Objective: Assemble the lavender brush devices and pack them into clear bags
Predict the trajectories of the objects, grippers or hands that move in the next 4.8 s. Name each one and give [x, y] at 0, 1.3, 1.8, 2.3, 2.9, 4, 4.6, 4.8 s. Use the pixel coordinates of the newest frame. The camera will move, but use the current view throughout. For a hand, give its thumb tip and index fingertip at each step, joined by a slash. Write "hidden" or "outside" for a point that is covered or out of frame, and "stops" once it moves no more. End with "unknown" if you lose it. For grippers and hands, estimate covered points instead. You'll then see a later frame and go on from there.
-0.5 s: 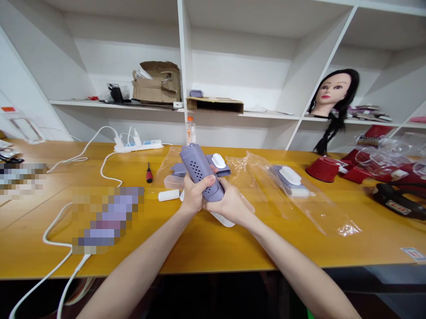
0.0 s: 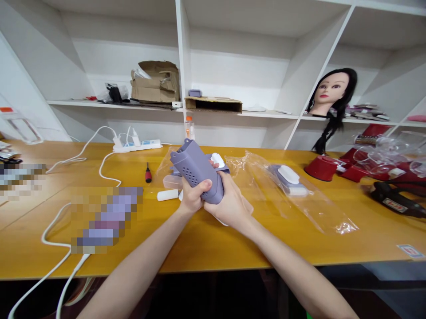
lavender perforated brush body: [195, 168] [198, 169] [165, 158] [179, 162] [189, 167] [172, 212] [181, 218] [181, 218]
lavender end cap: [214, 192] [212, 194] [218, 186] [247, 175] [244, 185] [246, 188] stops
left hand: [208, 180]/[209, 166] [211, 183]/[213, 168] [173, 156]/[179, 153] [178, 156]/[185, 159] [187, 159]/[193, 160] [129, 148]/[127, 142] [183, 160]/[182, 156] [204, 171]/[206, 168]
right hand: [205, 197]/[213, 172] [201, 203]/[206, 183] [209, 200]/[214, 191] [234, 178]/[245, 173] [236, 184]/[250, 181] [192, 233]/[190, 196] [212, 205]/[214, 189] [269, 181]/[267, 180]

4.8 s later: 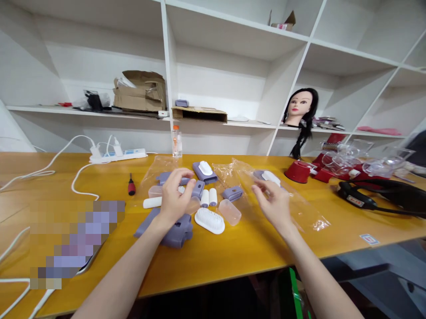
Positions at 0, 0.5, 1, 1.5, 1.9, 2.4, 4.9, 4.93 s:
lavender perforated brush body: [266, 179] [266, 179] [268, 181] [275, 154] [215, 193] [204, 186] [298, 175] [297, 175]
clear plastic bag: [295, 202] [295, 202] [282, 197] [280, 174] [233, 189] [229, 182] [262, 181] [258, 181]
white lint roller: [279, 194] [279, 194] hidden hidden hidden [232, 180] hidden hidden
white oval brush head: [271, 177] [271, 177] [272, 178] [281, 150] [219, 192] [208, 182] [305, 171] [304, 171]
left hand: [192, 180]/[194, 177] [211, 199]/[213, 202] [211, 202]/[214, 205] [215, 200]/[217, 196] [188, 172]/[200, 175] [192, 178]/[189, 173] [241, 163]/[231, 153] [246, 167]/[238, 155]
right hand: [253, 186]/[252, 184] [289, 195]/[299, 189] [267, 189]/[277, 184] [273, 169]/[286, 152] [239, 208]/[231, 172] [294, 167]/[288, 168] [309, 186]/[303, 185] [308, 187]/[302, 185]

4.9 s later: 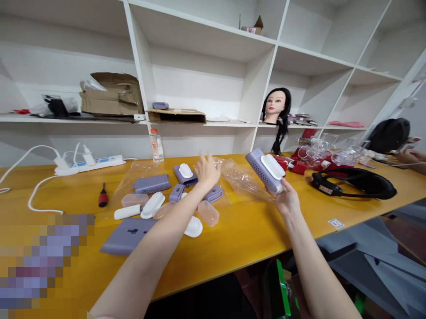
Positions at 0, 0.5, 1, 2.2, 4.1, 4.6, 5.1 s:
lavender perforated brush body: [265, 170] [257, 171] [198, 181] [163, 185] [177, 227] [170, 210] [178, 217]
white lint roller: hidden hidden hidden [186, 172] [222, 174] [244, 184] [239, 189]
white oval brush head: [273, 166] [262, 166] [203, 178] [164, 181] [181, 216] [169, 198] [180, 208]
left hand: [223, 166]/[216, 155] [244, 189]/[241, 191] [181, 168]/[182, 167] [137, 177]/[144, 181] [177, 192]/[180, 201] [163, 183]/[177, 186] [172, 187]/[181, 191]
right hand: [281, 180]/[276, 179] [274, 179]/[271, 177] [220, 175]/[218, 178] [222, 190]/[231, 190] [222, 165]/[218, 173] [239, 178]/[241, 185] [204, 179]/[201, 177]

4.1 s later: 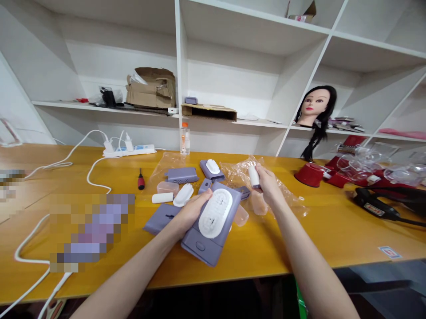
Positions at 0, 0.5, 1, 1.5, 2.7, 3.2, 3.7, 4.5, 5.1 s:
lavender perforated brush body: [212, 223] [204, 205] [212, 213] [208, 203] [203, 197] [203, 197] [199, 195] stops
white lint roller: [254, 176] [273, 190] [272, 195] [271, 202] stops
white oval brush head: [216, 213] [203, 193] [215, 205] [216, 189] [215, 187] [215, 188] [209, 185] [245, 184] [266, 227]
left hand: [213, 188]/[215, 198] [200, 178]/[210, 182] [209, 183]/[215, 188] [200, 181]/[208, 177] [196, 177]/[210, 178] [195, 179]/[199, 172] [190, 177]/[199, 173] [186, 176]/[202, 177] [185, 175]/[207, 176]
right hand: [255, 167]/[249, 174] [269, 182]/[270, 190] [243, 180]/[237, 177] [211, 179]/[218, 168] [210, 192]/[221, 172] [215, 185]/[217, 180] [212, 184]/[213, 180] [251, 168]/[240, 177] [258, 229]/[256, 210]

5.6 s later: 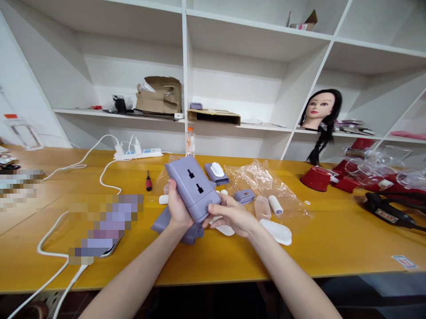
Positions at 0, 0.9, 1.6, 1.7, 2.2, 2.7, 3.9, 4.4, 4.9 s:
lavender perforated brush body: [193, 188] [201, 194] [196, 187] [193, 187] [192, 182] [201, 191] [199, 187] [194, 185] [193, 188]
left hand: [172, 178]/[195, 171] [180, 183]/[205, 175] [209, 185]/[203, 178] [204, 183]/[204, 181] [188, 182]/[203, 172] [203, 198]/[212, 180] [193, 180]/[210, 178] [186, 175]/[204, 172] [189, 186]/[205, 175]
right hand: [205, 208]/[203, 201] [206, 225]/[209, 219] [211, 204]/[216, 201] [211, 204]/[215, 203] [211, 202]/[211, 200] [207, 224]/[212, 215] [204, 215]/[212, 211] [220, 205]/[221, 192] [218, 213]/[221, 193]

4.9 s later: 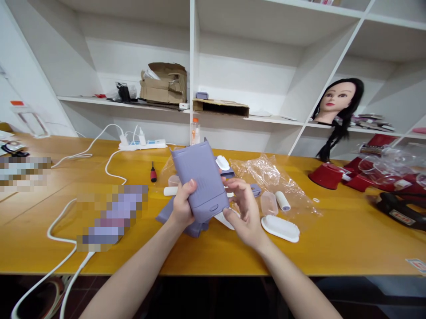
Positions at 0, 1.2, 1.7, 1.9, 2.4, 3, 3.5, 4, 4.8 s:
lavender perforated brush body: [200, 182] [204, 182] [203, 182] [207, 182] [212, 188] [217, 178] [216, 178] [207, 179] [200, 181]
left hand: [196, 179]/[213, 169] [198, 175]/[215, 173] [198, 173]/[214, 173] [203, 179]/[214, 171] [210, 189]/[220, 177] [214, 180]/[214, 177] [214, 179]/[215, 179] [222, 184]/[207, 168] [210, 186]/[213, 173]
right hand: [226, 208]/[230, 188] [220, 213]/[216, 212] [213, 213]/[219, 198] [214, 207]/[221, 186] [213, 224]/[216, 212] [215, 207]/[222, 202] [212, 210]/[213, 194] [214, 201]/[222, 191] [206, 212]/[220, 184]

